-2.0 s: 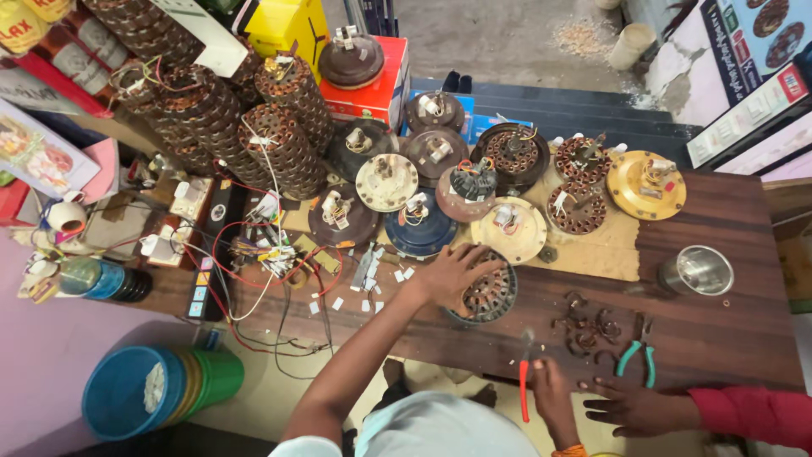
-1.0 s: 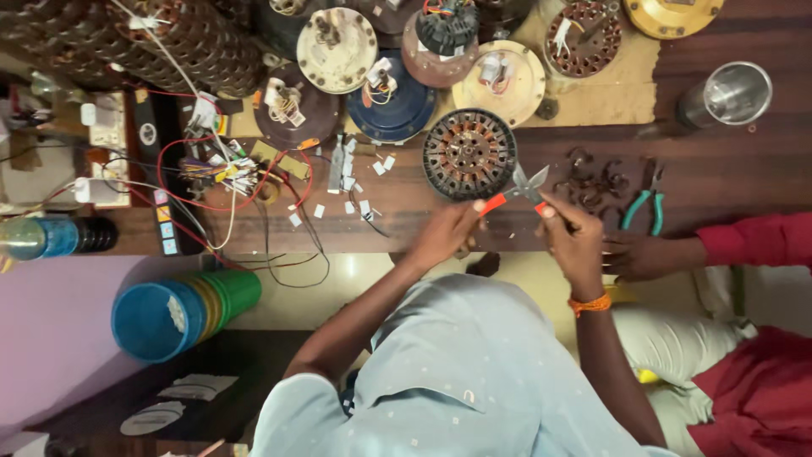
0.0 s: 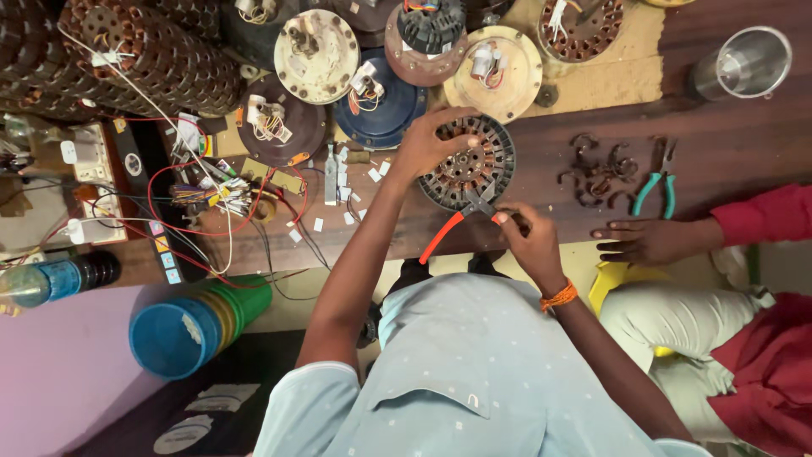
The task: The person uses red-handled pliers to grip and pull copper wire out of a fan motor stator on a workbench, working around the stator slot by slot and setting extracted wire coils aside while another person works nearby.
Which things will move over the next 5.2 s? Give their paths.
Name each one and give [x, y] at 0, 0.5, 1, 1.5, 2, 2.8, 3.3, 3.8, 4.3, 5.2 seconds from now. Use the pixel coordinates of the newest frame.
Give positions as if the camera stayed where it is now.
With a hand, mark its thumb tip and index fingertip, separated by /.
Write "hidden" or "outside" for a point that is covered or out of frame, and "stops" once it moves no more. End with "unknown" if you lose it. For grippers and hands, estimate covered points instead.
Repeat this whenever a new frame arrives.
red-handled cutting pliers: [473, 216] [468, 214] [473, 210] [481, 203] [489, 202] [484, 198] [480, 205] [469, 221] [477, 220] [470, 222]
left hand: [475, 140]/[476, 112] [469, 136]/[471, 109] [467, 135]/[463, 109] [421, 201]/[416, 198] [484, 263]/[478, 267] [458, 185]/[453, 188] [451, 95]/[445, 99] [439, 102]/[437, 104] [438, 102]/[435, 99] [438, 109]/[438, 110]
right hand: [500, 215]/[498, 207] [487, 218]/[495, 204] [492, 209]/[491, 191] [523, 202]/[507, 201] [514, 203]/[502, 192] [495, 199]/[471, 226] [485, 214]/[464, 235] [468, 243]/[458, 249] [489, 217]/[484, 197] [481, 223]/[476, 195]

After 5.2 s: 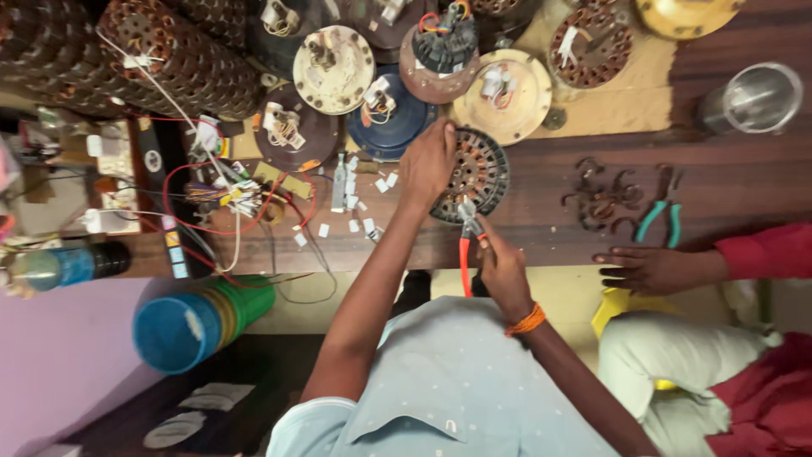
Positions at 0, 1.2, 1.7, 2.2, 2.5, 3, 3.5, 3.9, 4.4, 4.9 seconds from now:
red-handled cutting pliers: [472, 237] [470, 239] [472, 243] [493, 237] [494, 230] [545, 212] [543, 202] [477, 225] [467, 223] [466, 237]
left hand: [447, 126]/[447, 127] [456, 126]/[453, 128] [461, 130]/[457, 126] [461, 127]/[458, 125] [465, 122]/[465, 120] [506, 227]/[523, 230] [514, 221]/[507, 253] [421, 134]/[418, 137] [473, 120]/[469, 121] [468, 130]/[464, 133]
right hand: [483, 240]/[479, 212] [474, 254]/[448, 259] [462, 268]/[459, 270] [488, 265]/[478, 263] [495, 244]/[488, 237] [561, 226]/[552, 217] [560, 218]/[559, 196] [501, 233]/[501, 216] [493, 226]/[493, 209] [491, 244]/[484, 223]

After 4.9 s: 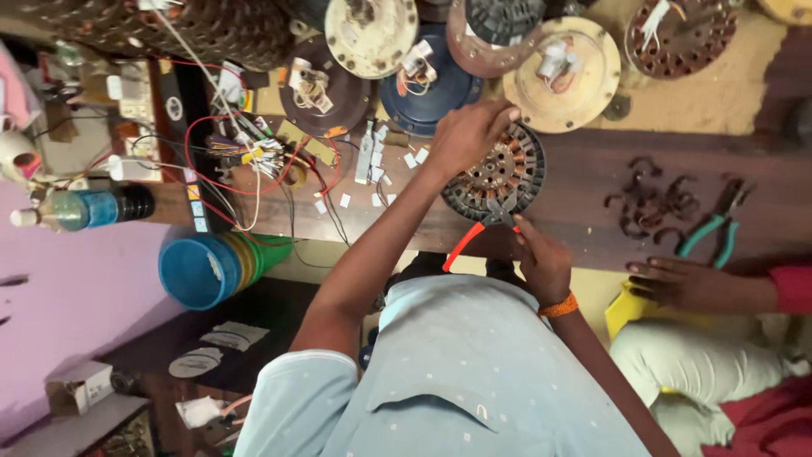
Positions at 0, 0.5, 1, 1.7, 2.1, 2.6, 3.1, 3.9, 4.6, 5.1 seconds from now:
red-handled cutting pliers: [494, 226] [489, 210] [488, 202] [507, 209] [510, 208] [514, 207] [511, 219] [517, 203] [621, 195] [576, 204]
round fan stator with copper windings in a dark rim: [494, 171] [489, 157] [489, 159] [494, 156] [494, 156] [494, 156] [506, 156] [498, 157] stops
left hand: [514, 111]/[509, 112] [506, 98]/[504, 95] [490, 98]/[487, 94] [479, 252]/[471, 256] [493, 263]/[484, 264] [485, 138]/[480, 134] [510, 105]/[504, 99] [497, 104]/[502, 94] [547, 227]/[579, 232] [536, 216]/[528, 242]
right hand: [519, 237]/[515, 214] [515, 215]/[511, 195] [524, 207]/[504, 205] [525, 234]/[524, 204] [515, 227]/[489, 236] [524, 219]/[493, 237] [504, 234]/[494, 251] [504, 221]/[509, 224] [635, 210]/[611, 197] [601, 227]/[600, 201]

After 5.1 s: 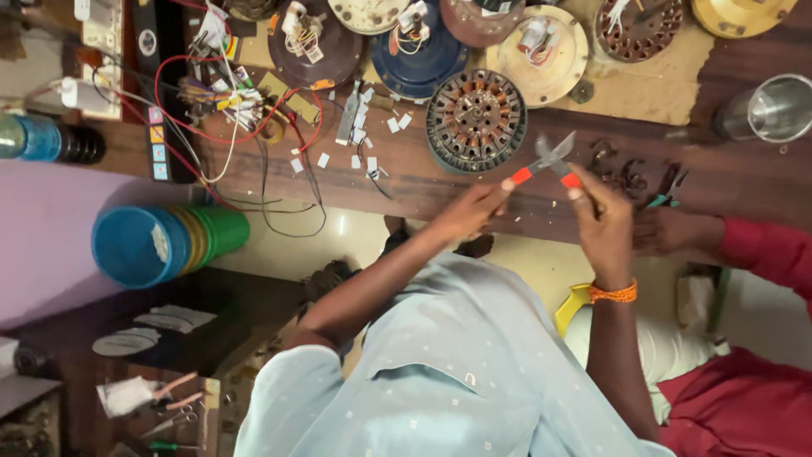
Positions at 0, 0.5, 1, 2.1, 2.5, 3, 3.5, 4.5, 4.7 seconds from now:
red-handled cutting pliers: [548, 169] [493, 179] [481, 183] [479, 179] [487, 176] [501, 171] [514, 169] [503, 203] [503, 201]
left hand: [510, 182]/[500, 211] [488, 51]/[475, 52] [512, 73]/[504, 78] [485, 67]/[481, 62] [436, 209]/[427, 212] [485, 243]/[485, 245] [490, 55]/[474, 46] [503, 82]/[501, 72] [500, 80]/[499, 73]
right hand: [570, 186]/[570, 164] [522, 189]/[519, 172] [511, 194]/[505, 181] [514, 191]/[502, 186] [527, 194]/[515, 181] [509, 191]/[484, 206] [528, 182]/[492, 202] [492, 226]/[486, 234] [504, 218]/[490, 226]

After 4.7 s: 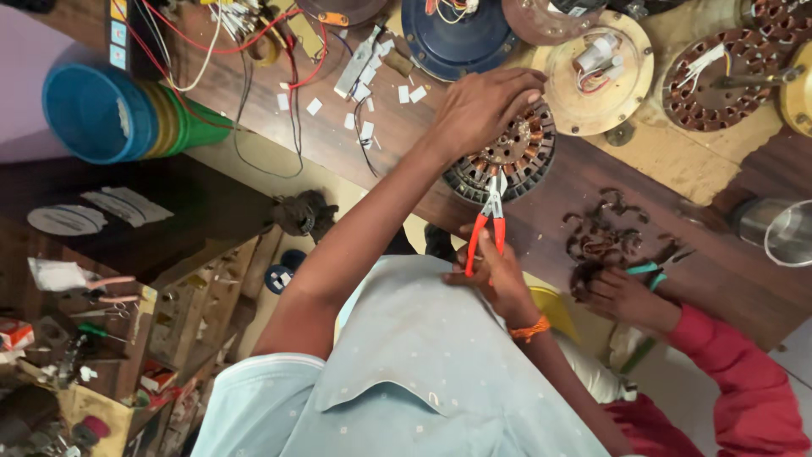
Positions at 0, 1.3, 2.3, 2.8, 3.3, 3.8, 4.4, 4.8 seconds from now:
red-handled cutting pliers: [491, 216] [557, 211] [478, 191] [468, 196] [471, 190] [476, 191] [480, 195] [483, 200]
left hand: [536, 95]/[539, 83] [497, 201]/[469, 228] [515, 93]/[535, 68] [510, 102]/[534, 78] [502, 92]/[524, 63] [432, 227]/[430, 220] [474, 112]/[476, 103] [534, 69]/[533, 66]
right hand: [485, 235]/[469, 236] [545, 242]/[562, 213] [496, 216]/[497, 197] [484, 216]/[510, 197] [487, 212]/[489, 184] [487, 213]/[497, 185] [478, 202]/[453, 204] [479, 202]/[464, 223]

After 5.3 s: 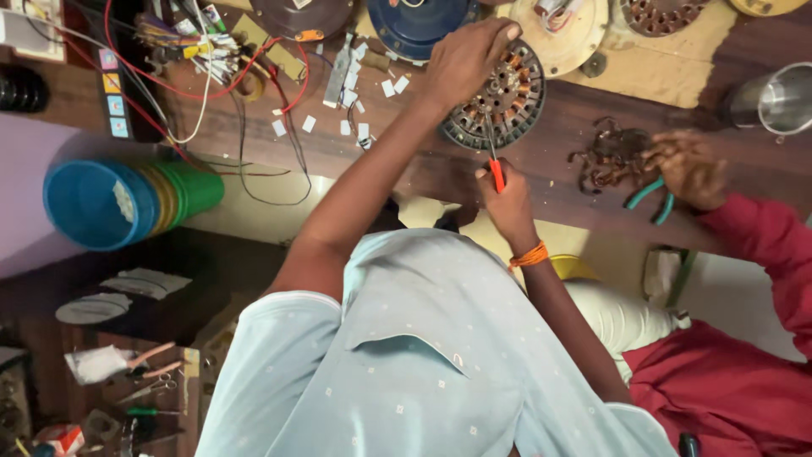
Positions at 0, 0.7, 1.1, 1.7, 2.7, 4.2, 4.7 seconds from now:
red-handled cutting pliers: [495, 164] [573, 142] [542, 146] [488, 161] [479, 158] [493, 147] [496, 161]
round fan stator with copper windings in a dark rim: [491, 95] [489, 88] [489, 88] [489, 88] [479, 102] [491, 75] [502, 91]
left hand: [514, 29]/[512, 26] [528, 164]/[544, 188] [505, 158]/[493, 192] [471, 21]/[464, 31] [504, 48]/[495, 46] [474, 192]/[464, 196] [521, 28]/[507, 27]
right hand: [482, 172]/[486, 175] [591, 152]/[583, 136] [562, 154]/[559, 135] [516, 178]/[509, 157] [501, 170]/[501, 146] [499, 154]/[471, 171] [502, 164]/[471, 185]

